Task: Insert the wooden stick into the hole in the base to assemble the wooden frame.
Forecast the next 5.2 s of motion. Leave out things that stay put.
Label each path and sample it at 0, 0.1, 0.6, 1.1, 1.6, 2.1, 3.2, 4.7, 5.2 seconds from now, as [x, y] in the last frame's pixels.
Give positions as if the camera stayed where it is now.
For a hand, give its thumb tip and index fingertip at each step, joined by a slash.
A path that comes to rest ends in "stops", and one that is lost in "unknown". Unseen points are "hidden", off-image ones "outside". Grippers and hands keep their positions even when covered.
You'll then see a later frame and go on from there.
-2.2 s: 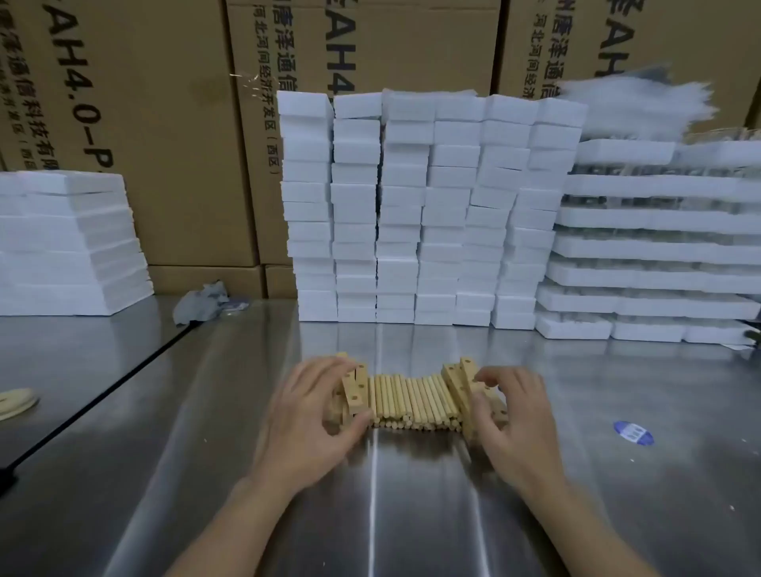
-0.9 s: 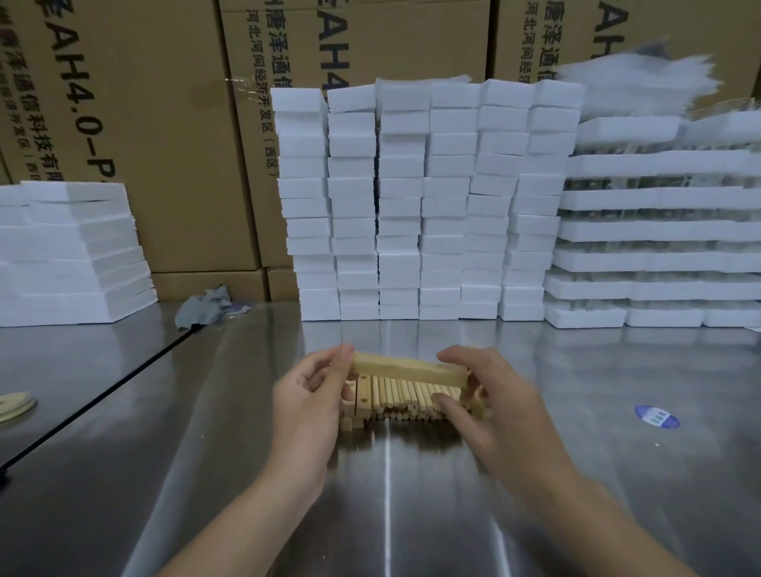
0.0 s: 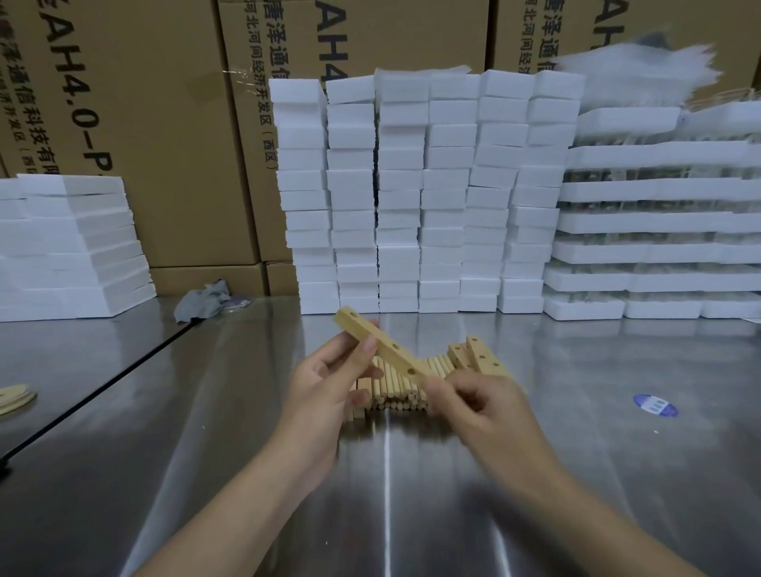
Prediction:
wooden base bar with holes: [383, 346] [387, 369] [356, 392] [360, 396] [346, 393] [343, 389] [346, 391] [390, 410] [416, 438]
round wooden stick: hidden hidden hidden [444, 361] [416, 350] [414, 352] [420, 339] [424, 349] [431, 364]
left hand: [375, 342]/[380, 324] [374, 341]/[384, 327] [351, 353]/[384, 350] [357, 358]/[389, 357] [381, 364]/[382, 360] [377, 363]/[376, 354] [352, 345]/[386, 355] [383, 364]/[404, 372] [419, 398]/[411, 356]
right hand: [428, 377]/[442, 413] [389, 435]/[426, 448] [453, 410]/[450, 379] [453, 365]/[450, 357] [455, 351]/[450, 342] [444, 359]/[444, 349] [449, 348]/[451, 337] [456, 338]/[451, 359] [458, 334]/[462, 376]

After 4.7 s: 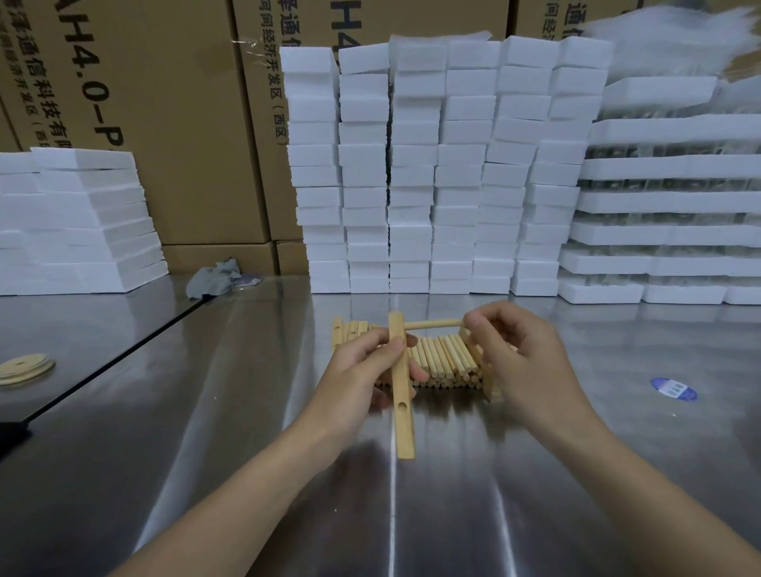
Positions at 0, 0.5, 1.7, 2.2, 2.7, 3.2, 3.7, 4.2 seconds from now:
wooden base bar with holes: [401, 384] [427, 412] [454, 442] stops
round wooden stick: [436, 324] [444, 338] [400, 399] stops
round wooden stick: hidden hidden [460, 344] [436, 324] [427, 327] [427, 367] [447, 383] [455, 395]
left hand: [394, 339]/[415, 347] [431, 373]/[422, 331] [436, 441]/[421, 424] [396, 331]/[397, 322] [389, 334]/[389, 316] [395, 333]/[402, 315] [413, 356]/[424, 340] [411, 355]/[428, 344]
right hand: [470, 314]/[464, 335] [472, 309]/[475, 352] [463, 349]/[464, 343] [473, 326]/[465, 317] [454, 334]/[463, 320] [426, 355]/[420, 374] [438, 383]/[443, 392] [453, 401]/[441, 399]

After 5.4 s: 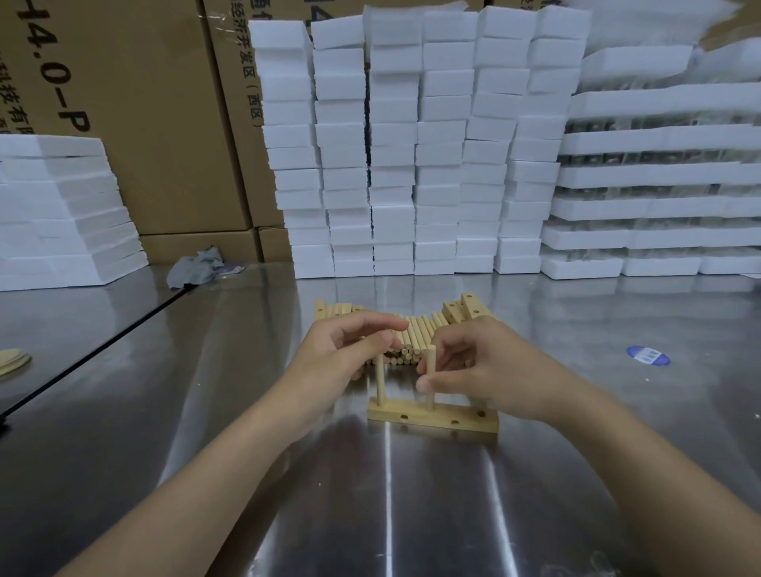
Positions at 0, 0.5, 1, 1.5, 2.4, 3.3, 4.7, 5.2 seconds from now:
wooden base bar with holes: [433, 415] [430, 413] [412, 408] stops
round wooden stick: [379, 376] [377, 375] [374, 377] [371, 377] [373, 375] [373, 375] [355, 369] [360, 370]
round wooden stick: [430, 377] [432, 373] [410, 373] stops
round wooden stick: hidden hidden hidden [435, 329] [408, 299] [410, 298] [454, 363] [459, 368]
left hand: [391, 328]/[406, 319] [385, 331]/[403, 327] [382, 334]/[399, 328] [383, 330]/[395, 322] [381, 309]/[382, 301] [373, 313]/[371, 307] [369, 323]/[383, 342] [379, 328]/[393, 353]
right hand: [416, 388]/[435, 380] [408, 395]/[436, 383] [488, 305]/[478, 309] [455, 354]/[445, 339] [445, 302]/[438, 289] [442, 298]/[441, 284] [454, 333]/[441, 333] [448, 352]/[482, 348]

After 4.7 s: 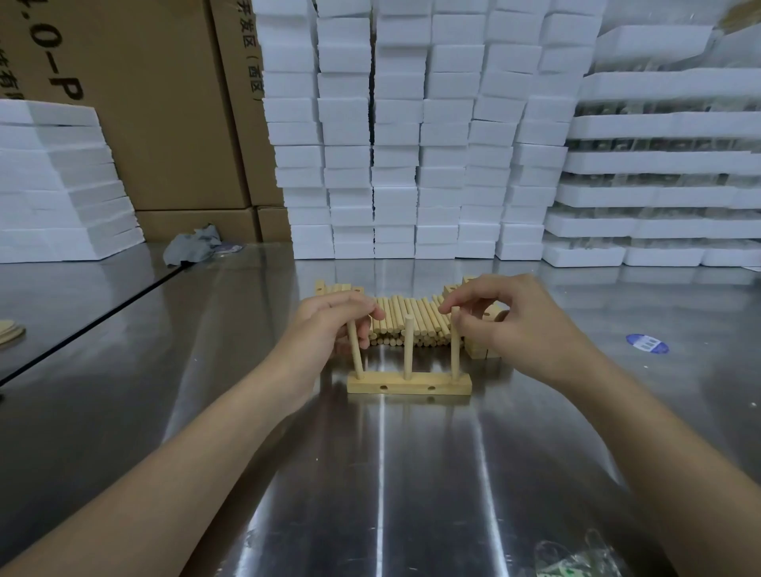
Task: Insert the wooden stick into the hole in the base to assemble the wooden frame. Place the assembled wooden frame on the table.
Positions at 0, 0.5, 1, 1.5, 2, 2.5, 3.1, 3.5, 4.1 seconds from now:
wooden base bar with holes: [409, 383] [409, 383] [409, 383] [407, 386] [404, 396] [346, 269] [339, 268] [334, 262] [331, 259]
round wooden stick: [354, 347] [360, 348] [361, 350] [359, 349] [349, 358] [292, 234] [308, 247] [306, 241] [306, 238]
round wooden stick: [408, 346] [408, 346] [408, 346] [406, 349] [401, 358] [341, 231] [336, 247] [329, 241] [329, 239]
round wooden stick: [455, 344] [460, 349] [459, 347] [460, 347] [454, 357] [386, 231] [362, 247] [353, 241] [353, 240]
left hand: [369, 303]/[383, 321] [381, 307]/[394, 333] [381, 306]/[395, 332] [406, 374]/[404, 361] [389, 406]/[389, 388] [331, 282]/[334, 274] [331, 278]/[329, 272] [326, 272]/[325, 258] [291, 244]/[282, 228]
right hand: [456, 314]/[443, 313] [449, 333]/[483, 330] [436, 363]/[474, 355] [437, 383]/[449, 376] [427, 413]/[449, 384] [392, 395]/[427, 378] [389, 373]/[420, 372] [393, 389]/[435, 380] [397, 364]/[427, 366]

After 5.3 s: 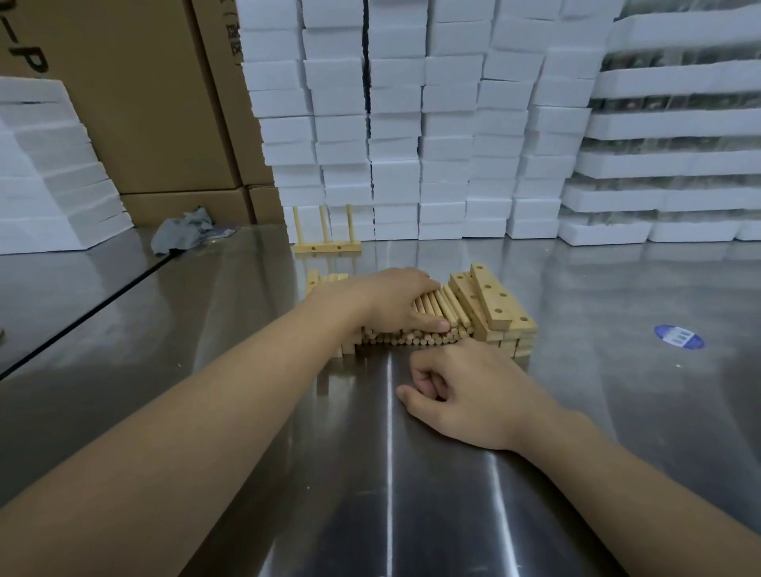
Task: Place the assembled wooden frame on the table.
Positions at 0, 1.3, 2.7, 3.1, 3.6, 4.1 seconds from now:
wooden base bar with holes: [312, 283] [312, 283] [312, 283] [312, 283] [312, 283] [310, 305]
left hand: [447, 324]/[436, 279] [413, 332]/[418, 264] [385, 323]/[404, 260] [377, 337]/[408, 268] [361, 268]/[371, 229] [318, 290]/[317, 271]

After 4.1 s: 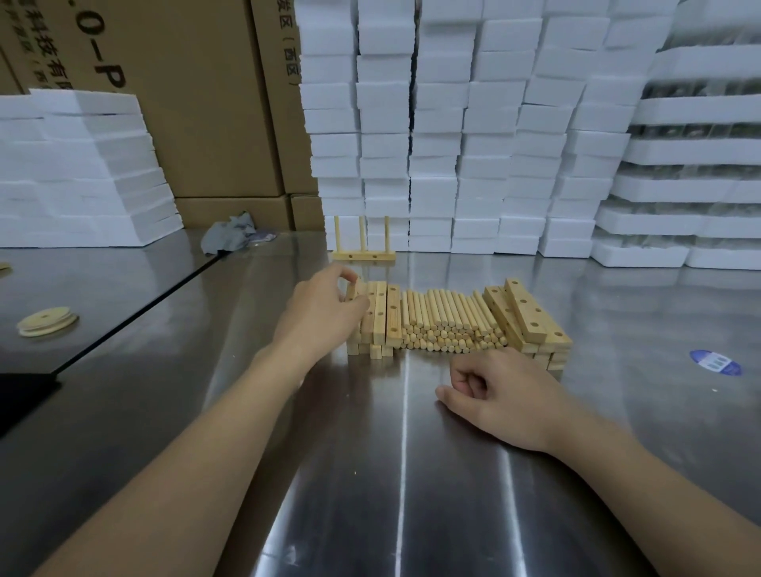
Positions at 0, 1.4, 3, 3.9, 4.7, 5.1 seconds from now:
wooden base bar with holes: [356, 309] hidden hidden [441, 391] stops

